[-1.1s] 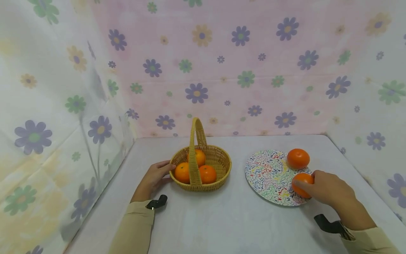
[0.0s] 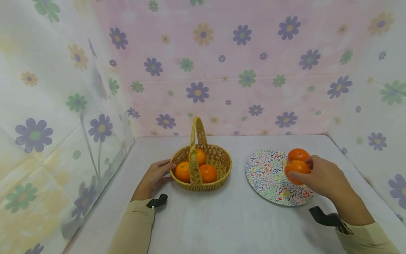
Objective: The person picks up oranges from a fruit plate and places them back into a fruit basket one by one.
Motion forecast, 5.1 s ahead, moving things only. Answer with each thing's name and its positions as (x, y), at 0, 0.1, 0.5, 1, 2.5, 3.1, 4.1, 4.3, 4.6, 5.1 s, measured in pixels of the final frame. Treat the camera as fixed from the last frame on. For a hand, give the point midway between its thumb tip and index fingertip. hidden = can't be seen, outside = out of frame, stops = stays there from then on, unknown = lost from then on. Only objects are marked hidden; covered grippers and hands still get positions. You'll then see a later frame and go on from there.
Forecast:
orange: (297, 172) (296, 171) (287, 166) (279, 160) (243, 147) (234, 148) (220, 157) (220, 157) (219, 160) (218, 162)
right hand: (294, 171) (292, 170) (283, 163) (273, 159) (239, 146) (230, 147) (217, 155) (216, 157) (215, 159) (215, 160)

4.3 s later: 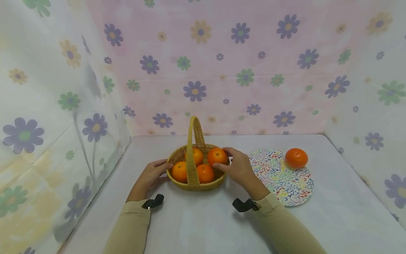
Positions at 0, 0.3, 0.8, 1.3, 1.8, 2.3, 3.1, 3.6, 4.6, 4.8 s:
right hand: (214, 157) (213, 159) (212, 160) (212, 161) (212, 162) (217, 157) (248, 145) (266, 146) (288, 154) (289, 154)

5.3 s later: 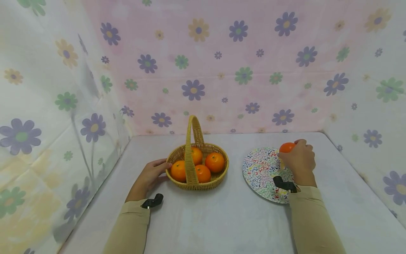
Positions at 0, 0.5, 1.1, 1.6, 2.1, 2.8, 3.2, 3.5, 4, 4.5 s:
orange: (289, 150) (278, 146) (269, 141) (259, 138) (247, 140) (225, 144) (212, 147) (204, 150) (202, 152) (201, 153)
right hand: (285, 150) (273, 144) (264, 139) (256, 138) (243, 140) (221, 143) (208, 147) (201, 150) (198, 153) (196, 154)

